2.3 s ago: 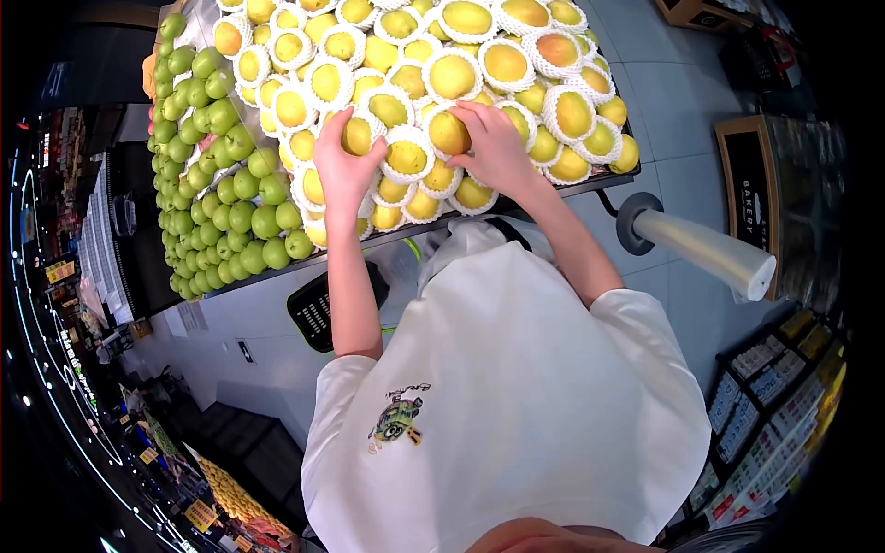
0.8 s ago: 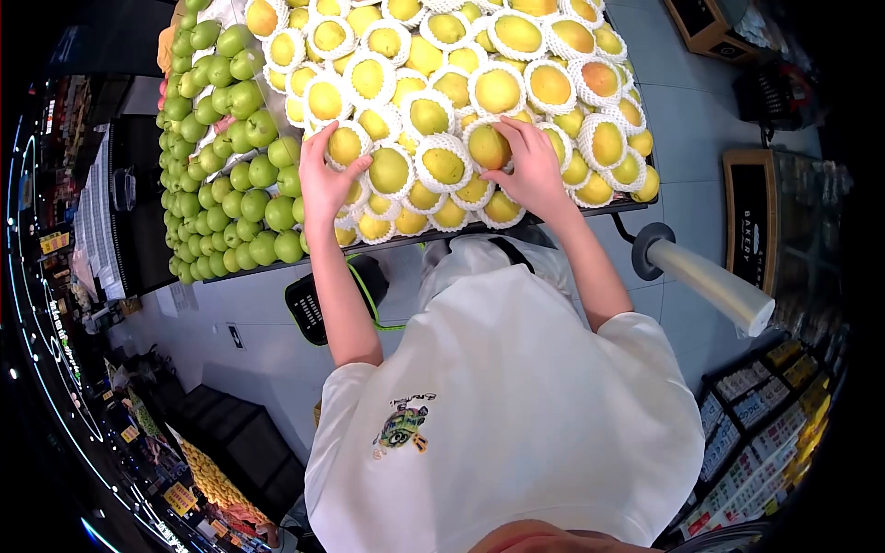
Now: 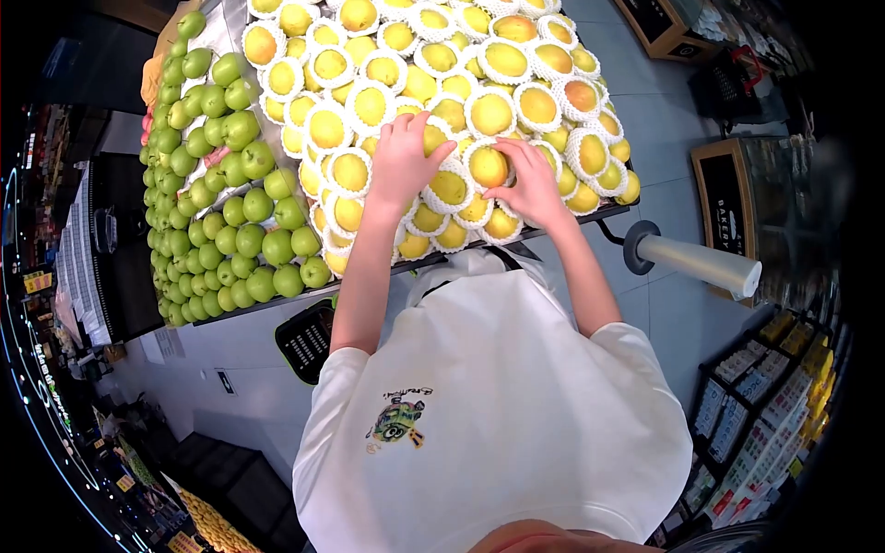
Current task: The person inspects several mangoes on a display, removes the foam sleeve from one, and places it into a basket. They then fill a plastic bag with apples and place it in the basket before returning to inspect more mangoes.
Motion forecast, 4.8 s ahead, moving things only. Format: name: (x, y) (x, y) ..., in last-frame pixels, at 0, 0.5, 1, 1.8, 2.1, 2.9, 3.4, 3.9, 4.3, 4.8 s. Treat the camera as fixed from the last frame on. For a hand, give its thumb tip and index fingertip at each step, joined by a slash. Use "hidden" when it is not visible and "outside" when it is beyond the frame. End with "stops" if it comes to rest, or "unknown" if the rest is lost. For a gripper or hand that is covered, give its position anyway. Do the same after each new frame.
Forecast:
green-yellow mango in white foam sleeve: (431, 140) (431, 140) (426, 141) (402, 116) (408, 121) (424, 131) (429, 132) (434, 138) stops
left hand: (449, 146)/(428, 118) (431, 126)/(416, 99) (454, 149)/(431, 113) (420, 112)/(397, 88) (430, 119)/(402, 91) (454, 142)/(425, 108) (458, 146)/(438, 112) (445, 138)/(430, 109) (445, 154)/(431, 118) (447, 154)/(431, 121)
right hand: (488, 194)/(497, 147) (488, 196)/(498, 148) (488, 195)/(497, 148) (438, 217)/(426, 166) (448, 217)/(431, 172) (447, 215)/(440, 171) (447, 216)/(438, 169) (475, 213)/(490, 171) (501, 186)/(510, 160) (485, 75)/(493, 38)

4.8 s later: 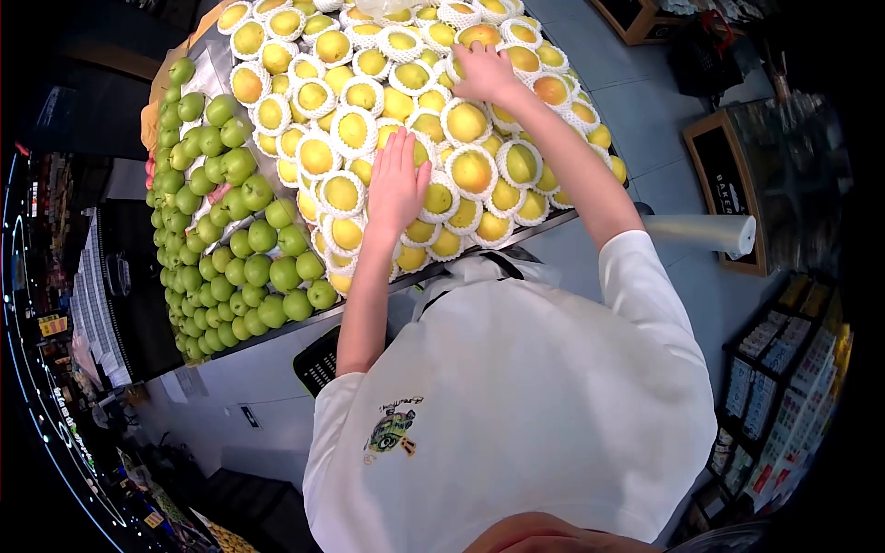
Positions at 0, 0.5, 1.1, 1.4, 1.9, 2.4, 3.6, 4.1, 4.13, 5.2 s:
yellow mango in white foam sleeve: (474, 66) (457, 35) (468, 62) stops
left hand: (428, 164)/(409, 136) (425, 164)/(408, 138) (425, 163)/(409, 137) (428, 164)/(410, 135) (439, 156)/(407, 127) (447, 157)/(408, 128) (414, 202)/(407, 193) (394, 243)/(393, 241) (395, 245)/(394, 243) (406, 217)/(360, 211)
right hand: (455, 86)/(457, 49) (435, 46)/(455, 23) (451, 75)/(476, 32) (526, 41)/(541, 29) (575, 125)/(579, 114) (537, 148)/(538, 140) (506, 166)/(525, 132) (513, 170)/(531, 134) (517, 171)/(533, 136) (422, 190)/(412, 172)

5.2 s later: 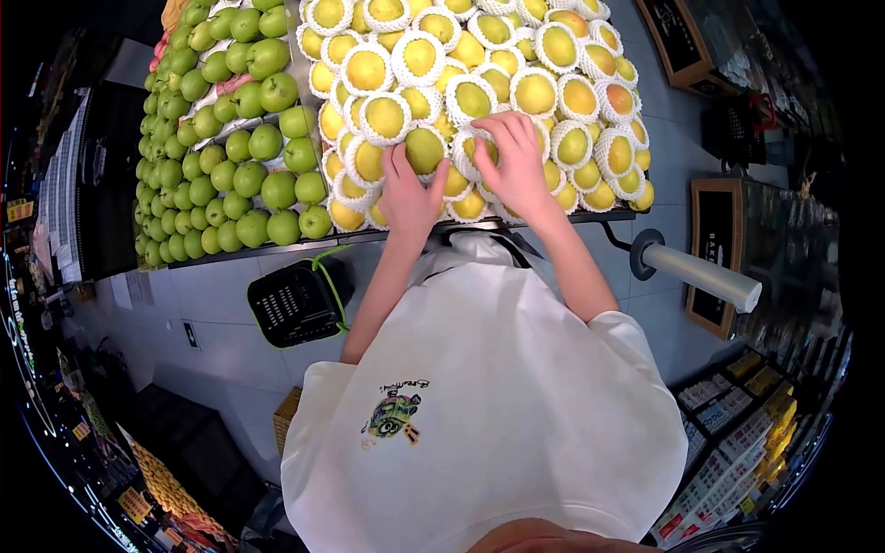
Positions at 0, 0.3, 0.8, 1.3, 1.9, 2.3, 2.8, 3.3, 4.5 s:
left hand: (449, 165)/(401, 143) (450, 172)/(403, 147) (447, 171)/(411, 144) (405, 135)/(360, 114) (394, 116)/(365, 89) (408, 127)/(382, 96) (410, 126)/(373, 93) (405, 128)/(358, 109) (544, 69)/(535, 30)
right hand: (484, 143)/(484, 121) (449, 144)/(434, 126) (449, 146)/(433, 126) (447, 146)/(432, 129) (448, 145)/(433, 133) (448, 145)/(433, 132) (449, 148)/(432, 128) (451, 147)/(436, 122) (450, 146)/(446, 131)

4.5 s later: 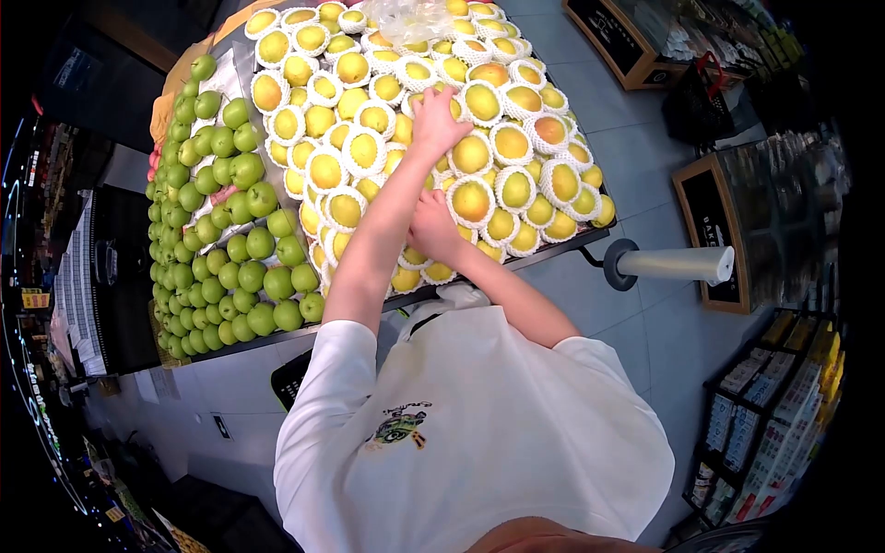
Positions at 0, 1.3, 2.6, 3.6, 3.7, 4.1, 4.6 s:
left hand: (471, 128)/(455, 95) (474, 118)/(441, 91) (390, 154)/(360, 127) (423, 145)/(419, 123) (421, 146)/(417, 124) (416, 151)/(419, 122) (399, 141)/(394, 112)
right hand: (404, 221)/(397, 209) (400, 225)/(398, 216) (395, 94)/(401, 56) (451, 110)/(449, 95) (470, 99)/(466, 89) (524, 113)/(522, 106) (507, 131)/(503, 125)

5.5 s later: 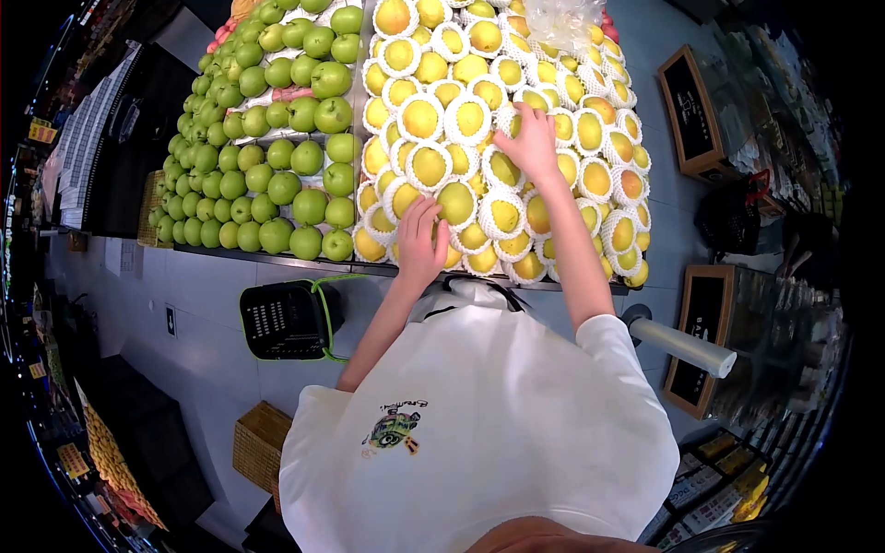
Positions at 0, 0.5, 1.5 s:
left hand: (442, 224)/(438, 209) (419, 248)/(419, 243) (437, 209)/(406, 182)
right hand: (496, 134)/(518, 104) (489, 137)/(503, 107) (543, 232)/(550, 219)

